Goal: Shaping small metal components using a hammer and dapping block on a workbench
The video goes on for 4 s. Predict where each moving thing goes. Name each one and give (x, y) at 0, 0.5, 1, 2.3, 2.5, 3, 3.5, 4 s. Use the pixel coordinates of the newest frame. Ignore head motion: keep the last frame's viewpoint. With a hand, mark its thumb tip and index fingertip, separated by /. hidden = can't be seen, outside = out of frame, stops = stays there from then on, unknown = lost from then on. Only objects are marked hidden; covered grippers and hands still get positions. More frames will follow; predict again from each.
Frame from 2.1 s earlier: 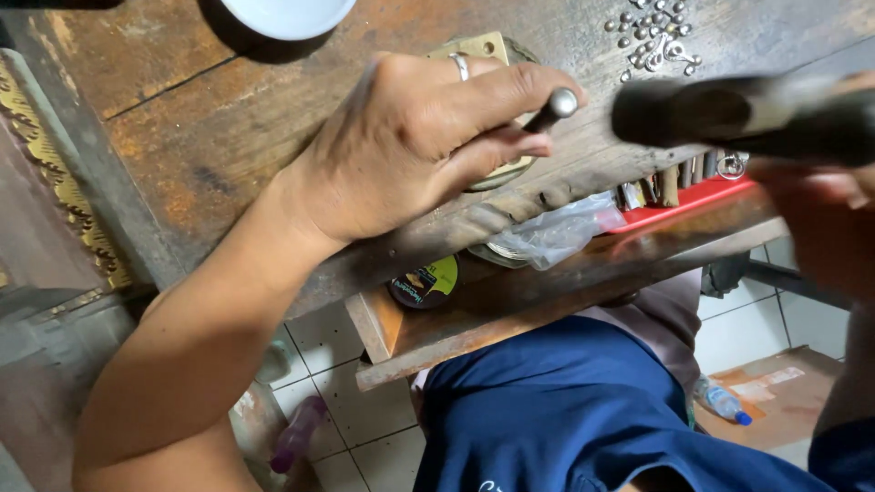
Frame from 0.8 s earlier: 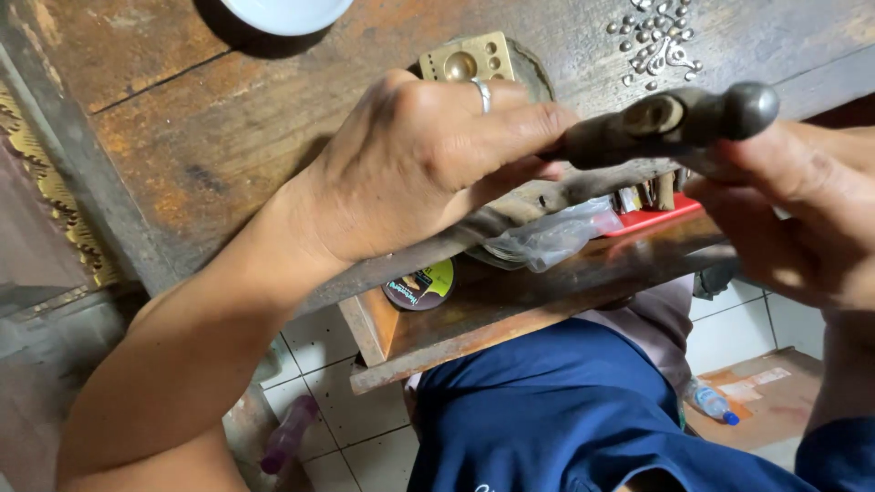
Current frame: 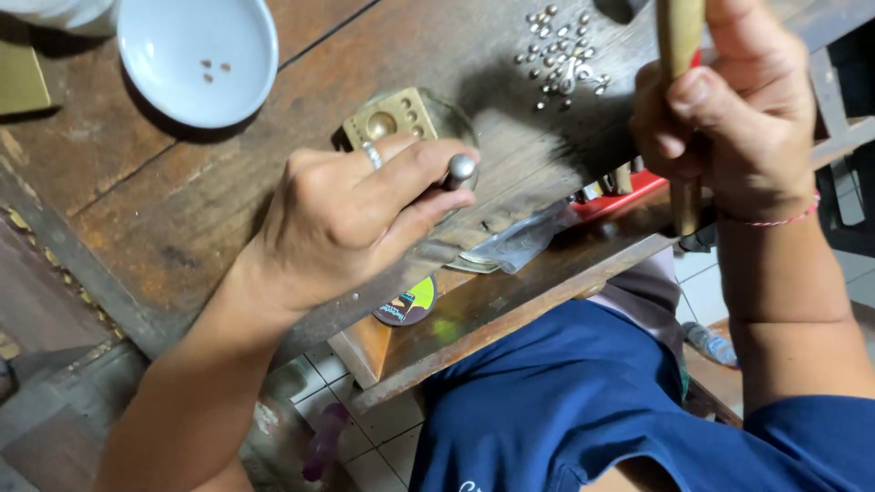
ball-peen hammer with wooden handle: (681, 48) outside (619, 5) outside (702, 29) (645, 173) (522, 153) (536, 144)
steel dapping punch: (455, 172) (415, 186) (407, 178) (411, 163) (442, 155) (450, 183) (448, 187) (454, 190)
left hand: (469, 193)/(464, 155) (440, 187)/(421, 163) (432, 169)/(405, 164) (448, 182)/(423, 150) (468, 181)/(431, 158) (458, 200)/(448, 168) (476, 207)/(461, 144) (469, 198)/(460, 152)
right hand: (683, 87)/outside (630, 102)/outside (615, 134)/(590, 93) (689, 30)/outside (722, 74)/outside (696, 155)/(708, 174) (611, 150)/(567, 136) (628, 154)/(604, 124)

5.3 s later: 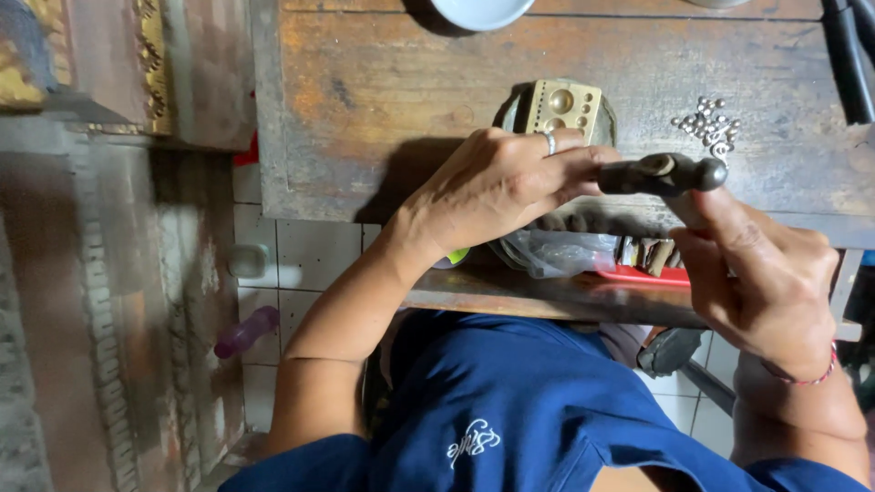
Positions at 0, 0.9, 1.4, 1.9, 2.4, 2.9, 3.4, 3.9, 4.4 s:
ball-peen hammer with wooden handle: (666, 179) (666, 178) (650, 190) (634, 209) (815, 252) (650, 199) (643, 191) (645, 190) (754, 236)
left hand: (599, 193)/(624, 151) (601, 187)/(621, 143) (594, 182)/(611, 159) (594, 186)/(611, 164) (603, 184)/(613, 160) (604, 181)/(620, 157) (605, 186)/(626, 157) (599, 184)/(615, 161) (606, 176)/(613, 150)
right hand: (699, 225)/(702, 188) (700, 221)/(704, 174) (696, 233)/(697, 196) (673, 245)/(674, 213) (757, 282)/(757, 283) (694, 247)/(690, 222) (695, 249)/(689, 222) (683, 237)/(689, 201) (734, 262)/(744, 273)

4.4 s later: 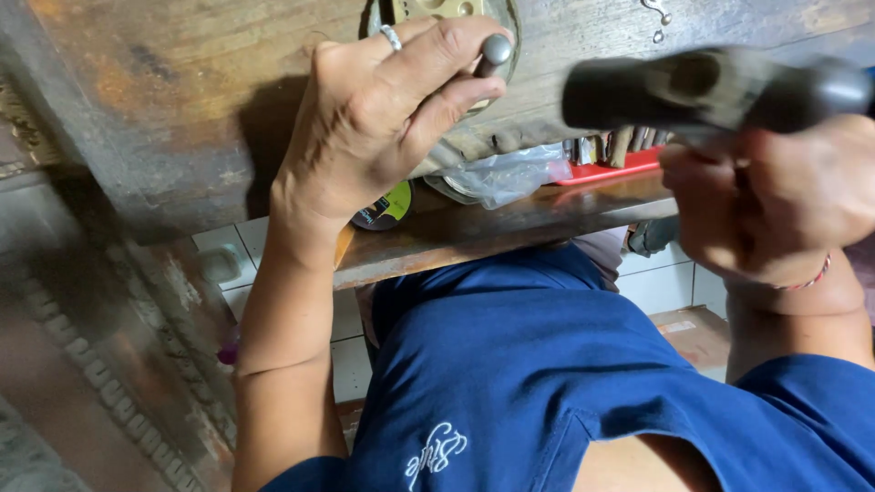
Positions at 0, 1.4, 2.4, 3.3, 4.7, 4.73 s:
ball-peen hammer with wooden handle: (711, 98) (590, 81) (557, 106) (573, 97) (598, 82) (582, 87)
steel dapping punch: (489, 57) (489, 79) (510, 78) (510, 70) (493, 80) (487, 83)
left hand: (500, 77)/(498, 39) (488, 99)/(507, 53) (491, 104)/(516, 54) (488, 108)/(528, 44) (496, 98)/(510, 52) (493, 97)/(514, 53)
right hand: (692, 139)/(706, 148) (637, 130)/(623, 99) (623, 138)/(608, 106) (629, 141)/(622, 99) (646, 140)/(626, 104) (635, 141)/(619, 101)

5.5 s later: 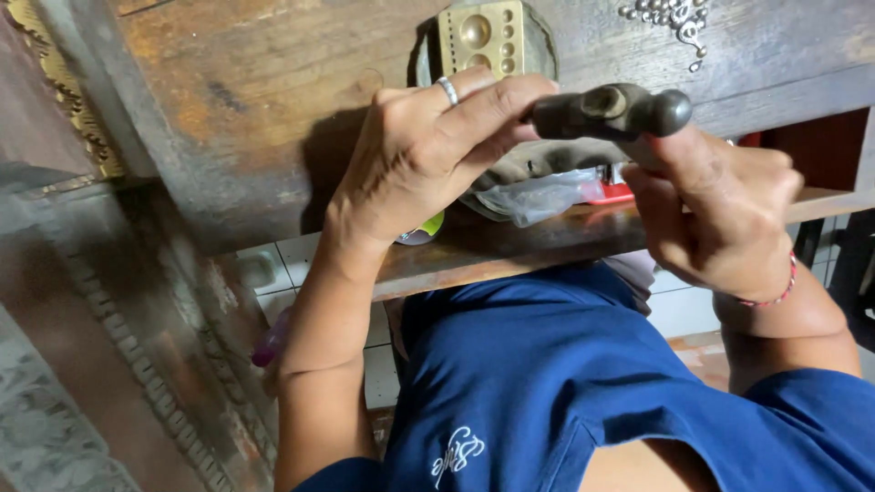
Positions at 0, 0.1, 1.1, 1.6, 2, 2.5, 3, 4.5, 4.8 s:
ball-peen hammer with wooden handle: (612, 115) (612, 117) (597, 109) (771, 173) (652, 125) (710, 104) (638, 109) (804, 151) (743, 148)
steel dapping punch: (526, 116) (528, 111) (532, 110) (534, 109) (543, 113) (540, 100) (540, 108) (532, 107) (541, 119)
right hand: (660, 168)/(658, 135) (656, 164)/(666, 115) (644, 156)/(650, 106) (776, 173)/(755, 158) (732, 174)/(751, 168) (710, 167)/(680, 159) (691, 158)/(687, 118) (742, 189)/(768, 171) (696, 192)/(711, 214)

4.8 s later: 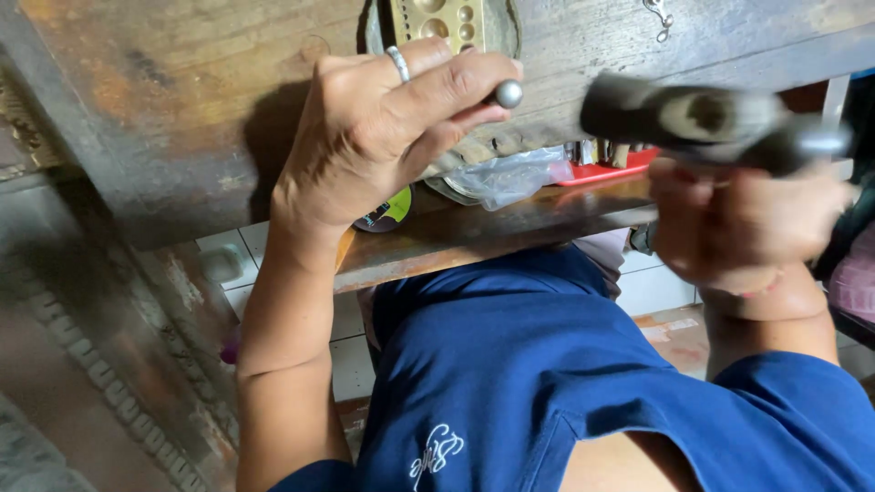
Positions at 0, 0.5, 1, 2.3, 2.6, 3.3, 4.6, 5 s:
ball-peen hammer with wooden handle: (708, 127) (705, 89) (669, 73) (660, 87) (613, 77) (671, 68) (573, 88) (556, 92)
steel dapping punch: (500, 96) (508, 68) (495, 77) (518, 85) (508, 89) (513, 77) (487, 90) (476, 91)
left hand: (499, 104)/(511, 73) (509, 87)/(519, 44) (503, 93)/(515, 47) (515, 95)/(523, 56) (515, 91)/(520, 52) (511, 88)/(530, 42) (494, 96)/(515, 53) (490, 104)/(508, 55)
right hand: (663, 173)/(677, 195) (683, 148)/(686, 152) (656, 132)/(701, 71) (678, 147)/(691, 105) (644, 140)/(692, 77) (649, 138)/(703, 71) (651, 139)/(641, 104) (640, 143)/(625, 131)

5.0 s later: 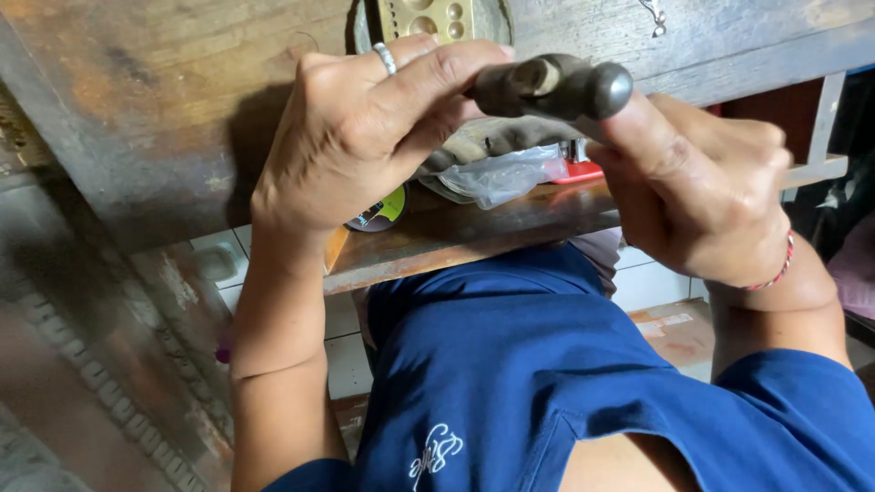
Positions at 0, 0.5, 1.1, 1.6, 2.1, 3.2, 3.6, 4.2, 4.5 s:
ball-peen hammer with wooden handle: (552, 90) (629, 86) (716, 88) (640, 75) (844, 53) outside outside outside (766, 159)
steel dapping punch: (472, 90) (482, 65) (498, 82) (488, 77) (418, 61) outside outside outside outside
left hand: (485, 104)/(504, 53) (486, 87)/(495, 37) (496, 102)/(513, 55) (488, 98)/(503, 51) (410, 81)/(456, 51) outside outside outside outside
right hand: (637, 143)/(622, 130) (674, 137)/(653, 114) (677, 143)/(655, 140) (671, 137)/(671, 153) (778, 102)/(832, 74) (872, 59)/outside (863, 73)/outside (863, 68)/outside (850, 77)/(811, 115)

